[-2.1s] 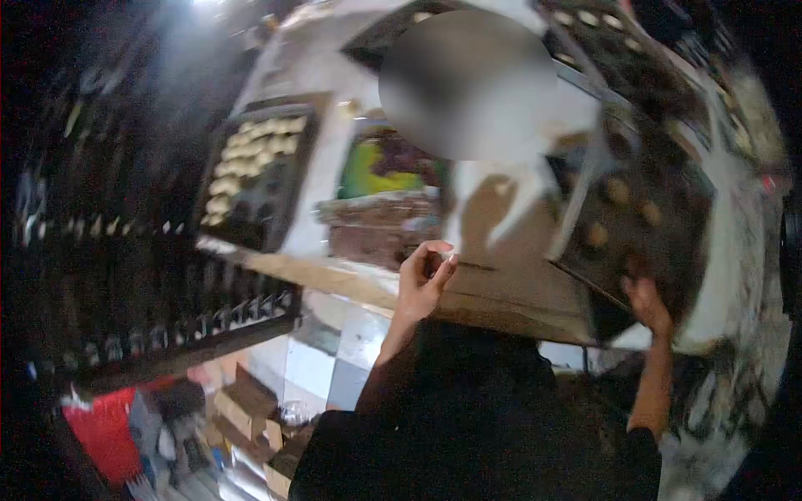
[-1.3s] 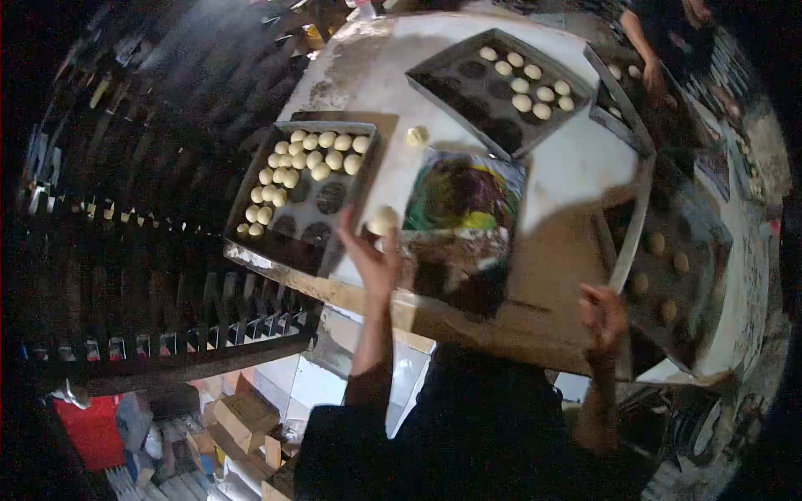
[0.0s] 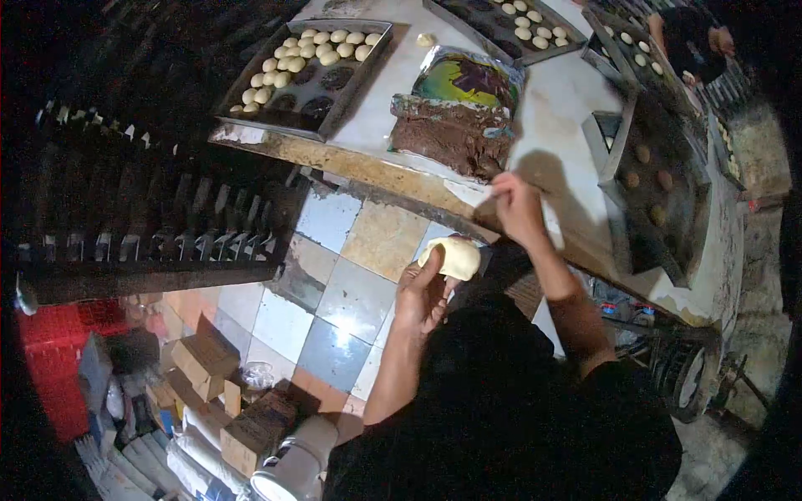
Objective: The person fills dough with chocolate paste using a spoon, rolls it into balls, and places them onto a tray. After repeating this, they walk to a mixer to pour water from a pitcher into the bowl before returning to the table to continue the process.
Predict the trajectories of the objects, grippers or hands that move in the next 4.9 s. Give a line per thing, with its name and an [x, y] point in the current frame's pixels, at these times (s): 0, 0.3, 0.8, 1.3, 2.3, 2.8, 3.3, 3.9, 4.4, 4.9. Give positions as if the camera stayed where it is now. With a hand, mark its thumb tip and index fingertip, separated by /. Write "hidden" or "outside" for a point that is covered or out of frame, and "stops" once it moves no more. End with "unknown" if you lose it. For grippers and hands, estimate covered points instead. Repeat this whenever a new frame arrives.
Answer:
pale dough ball: [454, 258] [392, 213] [411, 192] [454, 166] [410, 308] [551, 275] [651, 241] [677, 229] [681, 209] [681, 209]
thin metal spoon: [517, 176] [510, 172] [493, 175] [494, 167] [528, 178] stops
left hand: [432, 250]/[450, 244] [385, 210]/[389, 190] [408, 178]/[411, 170] [449, 146]/[461, 143] [416, 354]/[409, 323] [582, 295]/[598, 271] [719, 256]/[713, 221] [677, 253]/[675, 229] [477, 117]/[470, 110] [342, 53]/[326, 52]
right hand: [501, 192]/[496, 187] [525, 183]/[516, 166] [516, 174]/[511, 175] [530, 178]/[517, 157] [425, 341]/[426, 307] [618, 285]/[626, 258] [703, 250]/[702, 239] [703, 218]/[696, 215] [686, 197]/[696, 186] [654, 159]/[656, 155]

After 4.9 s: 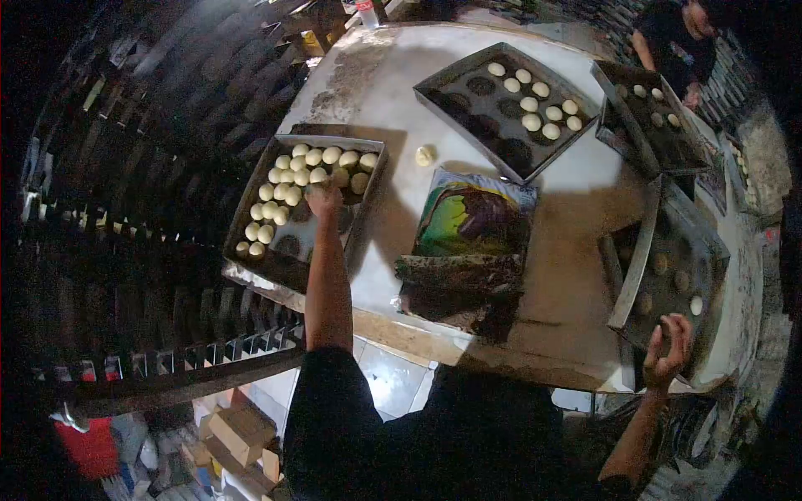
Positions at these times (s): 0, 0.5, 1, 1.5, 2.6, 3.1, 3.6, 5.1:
pale dough ball: [318, 190] [599, 354] [512, 452] [463, 446] [488, 333] [429, 405] outside [660, 387]
thin metal spoon: [538, 322] [538, 322] [538, 322] [538, 322] [512, 329] [535, 326] stops
left hand: [337, 182]/[320, 179] [605, 388]/[570, 315] [534, 465]/[530, 437] [447, 449]/[462, 442] [474, 334]/[487, 323] [463, 424]/[422, 398] outside [669, 408]/[670, 394]
right hand: [663, 328]/[667, 319] [599, 371]/[606, 338] [528, 435]/[523, 427] [500, 373]/[498, 363] [534, 346]/[526, 332] [434, 439]/[447, 414] outside [688, 392]/[689, 383]

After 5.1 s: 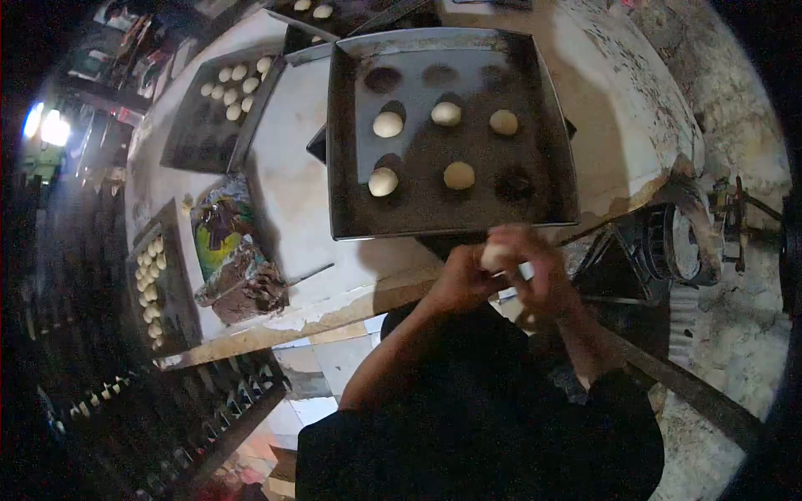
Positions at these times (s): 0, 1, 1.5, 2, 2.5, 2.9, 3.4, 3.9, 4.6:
pale dough ball: [495, 257] [507, 204] [511, 179] stops
pale dough ball: hidden [162, 323] [169, 324] [220, 412] [254, 462] [242, 442] [221, 378] [232, 319] [179, 451]
thin metal spoon: [311, 274] [311, 274] [311, 274] [311, 274] [311, 274] [299, 278] [282, 282] [272, 297] [308, 274]
left hand: [510, 284]/[505, 263] [165, 305]/[165, 311] [199, 316]/[162, 319] [252, 380]/[234, 367] [265, 441]/[271, 432] [249, 429]/[253, 413] [220, 384]/[222, 366] [230, 324]/[238, 309] [205, 442]/[184, 426]
right hand: [505, 258]/[498, 242] [364, 233]/[374, 204] [235, 309]/[246, 297] [244, 376]/[226, 360] [241, 437]/[242, 424] [304, 288]/[292, 281] [291, 293]/[281, 286] [282, 303]/[268, 294] [198, 434]/[186, 428]

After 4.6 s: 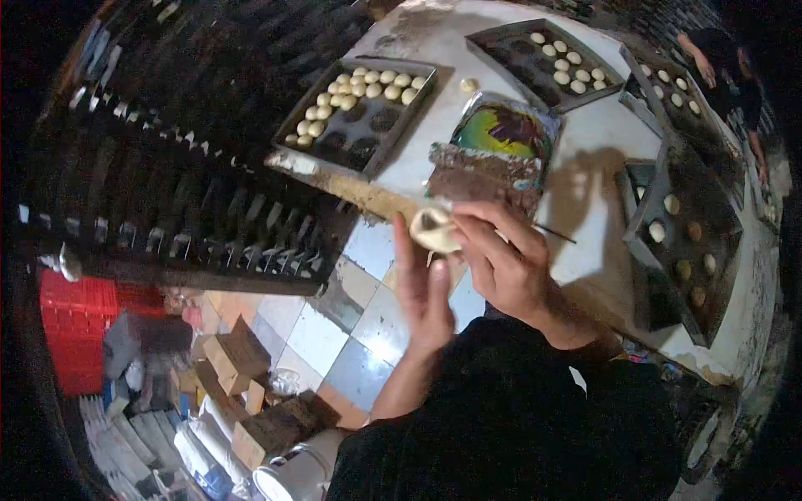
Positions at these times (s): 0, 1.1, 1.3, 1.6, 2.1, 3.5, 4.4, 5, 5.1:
pale dough ball: [435, 229] [545, 316] [638, 254] [674, 224] [676, 169] stops
pale dough ball: [316, 128] hidden hidden hidden hidden [546, 205] [417, 305] [396, 275] [392, 276]
thin metal spoon: [554, 233] [554, 233] [554, 233] [554, 233] [554, 233] [554, 233] [554, 233] [536, 227] [534, 222]
left hand: [445, 262]/[399, 216] [561, 347]/[512, 279] [669, 278]/[654, 237] [667, 240]/[662, 236] [612, 171]/[608, 152] [588, 176]/[571, 125] [399, 341]/[415, 332] [379, 231]/[394, 220] [387, 222]/[400, 213]
right hand: [456, 244]/[457, 220] [547, 337]/[557, 326] [634, 271]/[637, 268] [689, 218]/[688, 198] [670, 175]/[671, 168] [592, 164]/[601, 136] [387, 321]/[384, 303] [551, 236]/[543, 221] [548, 231]/[542, 217]

